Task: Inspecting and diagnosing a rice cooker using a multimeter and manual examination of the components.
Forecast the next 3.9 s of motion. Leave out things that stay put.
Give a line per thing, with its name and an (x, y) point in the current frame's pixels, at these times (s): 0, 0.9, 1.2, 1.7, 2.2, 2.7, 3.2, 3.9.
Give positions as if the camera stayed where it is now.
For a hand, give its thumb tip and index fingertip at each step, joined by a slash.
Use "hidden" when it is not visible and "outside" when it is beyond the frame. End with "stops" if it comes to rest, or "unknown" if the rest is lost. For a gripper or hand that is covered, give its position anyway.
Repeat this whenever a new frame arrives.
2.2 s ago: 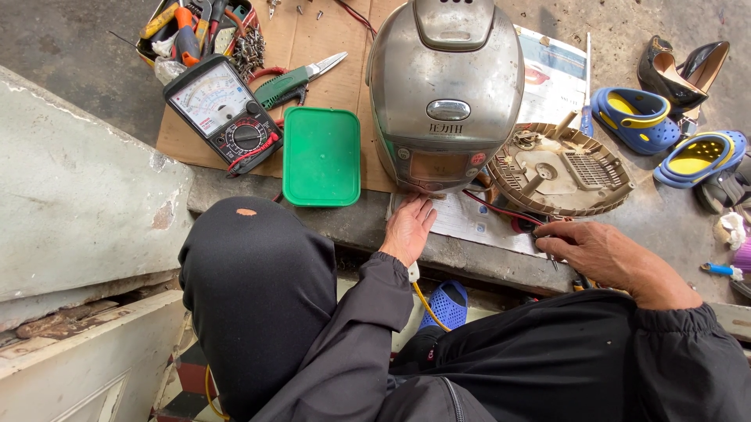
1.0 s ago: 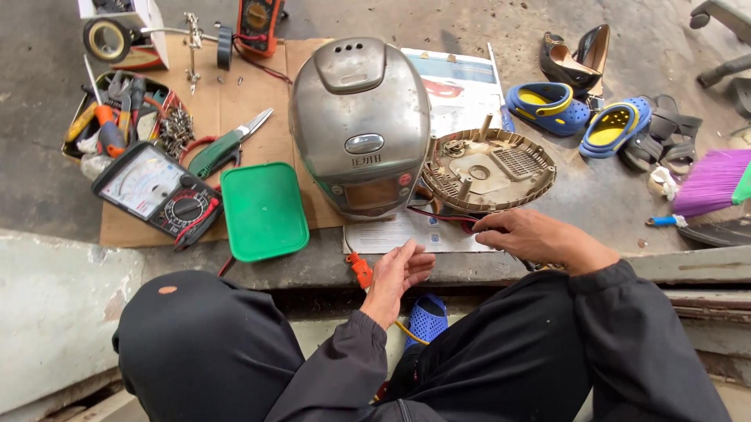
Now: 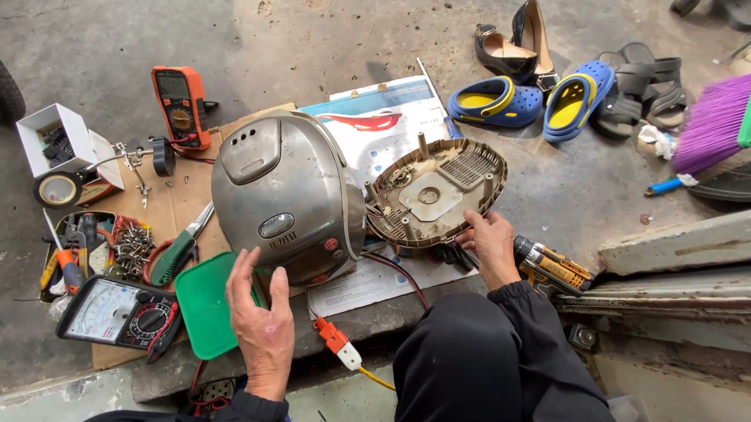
beige vented cooker base cover: (437, 192) (421, 157) (421, 159) (418, 164) (417, 166) stops
left hand: (282, 277)/(259, 255) (305, 264)/(263, 232) (307, 266)/(264, 234) (306, 269)/(264, 234) (307, 269)/(264, 233) (303, 266)/(264, 230) (253, 320)/(247, 298) (242, 350)/(257, 349)
right hand: (469, 212)/(469, 218) (464, 173)/(460, 165) (464, 176)/(458, 168) (463, 180)/(457, 178) (461, 179)/(457, 180) (508, 207)/(510, 200) (485, 243)/(476, 223) (382, 260)/(392, 242)

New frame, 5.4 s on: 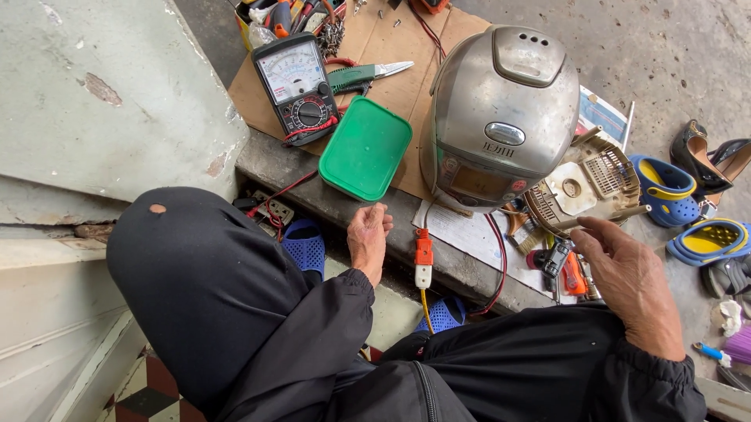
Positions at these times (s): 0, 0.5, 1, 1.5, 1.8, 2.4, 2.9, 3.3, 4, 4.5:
silver rice cooker with hinged lid: (505, 117) (505, 117) (505, 117) (505, 117) (505, 117) (505, 117) (495, 105) (488, 115) (488, 113) (491, 109)
left hand: (381, 209)/(387, 211) (383, 208)/(388, 212) (384, 209)/(389, 213) (384, 209)/(389, 213) (385, 209)/(390, 213) (390, 206)/(394, 210) (480, 118)/(422, 98) (507, 118)/(427, 91) (496, 130)/(421, 97) (504, 118)/(426, 81)
right hand: (580, 236)/(580, 228) (580, 236)/(581, 228) (579, 236)/(583, 228) (581, 236)/(583, 228) (582, 237)/(583, 229) (581, 234)/(583, 227) (535, 126)/(574, 108) (529, 126)/(561, 119) (535, 142)/(559, 135) (558, 132)/(570, 127)

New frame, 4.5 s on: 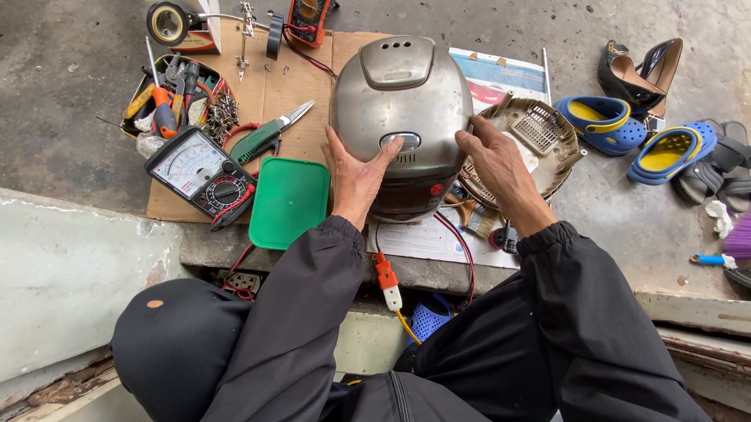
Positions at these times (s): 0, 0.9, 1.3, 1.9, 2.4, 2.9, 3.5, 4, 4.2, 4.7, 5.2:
silver rice cooker with hinged lid: (400, 124) (415, 123) (419, 105) (417, 88) (411, 88) (395, 73) (388, 72) (389, 74) (387, 74) (384, 69) (410, 104)
left hand: (403, 138)/(328, 125) (389, 67)/(378, 49) outside outside outside outside outside outside outside outside (379, 17)/(364, 14)
right hand: (456, 132)/(472, 117) (520, 93)/(496, 81) (523, 95)/(501, 96) (505, 106)/(489, 111) (465, 115)/(457, 110) (392, 117)/(391, 133) (398, 124)/(398, 140) (406, 137)/(403, 152) (407, 140)/(403, 154) (397, 97)/(413, 111) (524, 35)/(509, 62)

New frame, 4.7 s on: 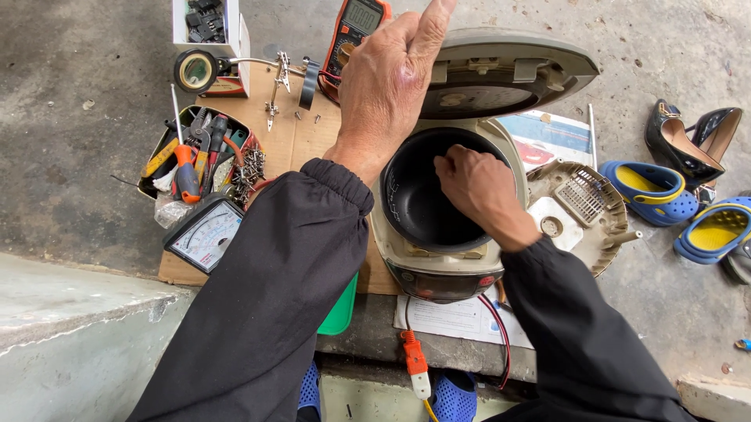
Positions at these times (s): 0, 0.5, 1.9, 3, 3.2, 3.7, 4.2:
silver rice cooker with hinged lid: (449, 176) (471, 206) (451, 204) (453, 214) stops
left hand: (441, 19)/(421, 72) (453, 121)/(425, 97) (439, 248)/(369, 204) (430, 405)/(418, 355) (423, 389)/(409, 358) (413, 375)/(386, 342) (414, 373)/(389, 342)
right hand: (441, 163)/(456, 176) (631, 157)/(589, 159) (496, 228)/(515, 212) (571, 366)/(572, 319) (571, 374)/(562, 326) (565, 356)/(558, 318) (557, 356)/(555, 319)

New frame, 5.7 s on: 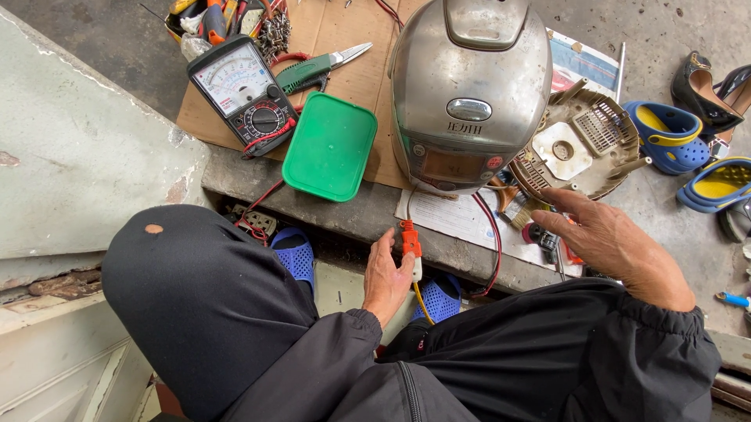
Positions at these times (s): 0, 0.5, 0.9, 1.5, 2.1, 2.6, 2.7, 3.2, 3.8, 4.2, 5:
left hand: (410, 257)/(391, 231) (410, 257)/(392, 230) (410, 257)/(392, 230) (410, 258)/(392, 230) (409, 258)/(392, 230) (409, 257)/(392, 230) (409, 257)/(392, 229) (409, 257)/(392, 229) (407, 255)/(389, 229) (395, 243)/(390, 221) (405, 203)/(398, 186)
right hand: (546, 221)/(546, 204) (550, 225)/(540, 209) (544, 221)/(547, 203) (547, 224)/(542, 206) (544, 220)/(543, 201) (542, 220)/(544, 202) (542, 220)/(544, 202) (544, 221)/(544, 203) (546, 222)/(542, 205) (524, 228)/(531, 205) (456, 229)/(458, 215)

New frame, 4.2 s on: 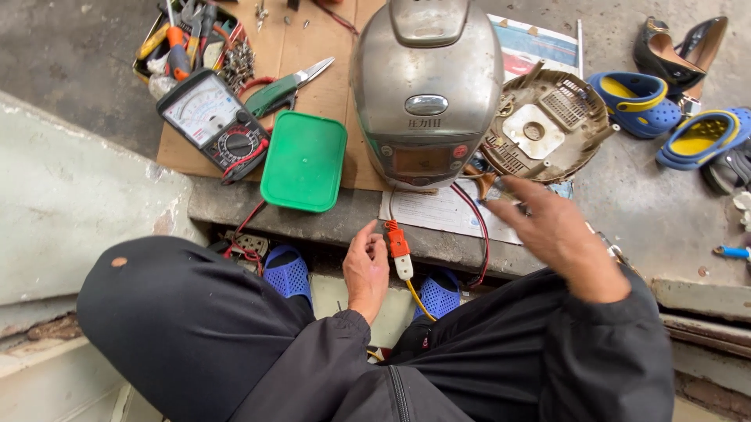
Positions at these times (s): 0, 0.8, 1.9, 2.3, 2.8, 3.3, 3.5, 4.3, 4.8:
left hand: (381, 243)/(374, 224) (386, 204)/(377, 189) (427, 152)/(405, 74) (425, 149)/(414, 82) (431, 160)/(419, 94) (429, 162)/(416, 95) (432, 162)/(417, 95) (432, 165)/(416, 96) (423, 168)/(413, 99)
right hand: (492, 207)/(500, 185) (437, 221)/(439, 208) (411, 233)/(426, 213) (409, 232)/(426, 213) stops

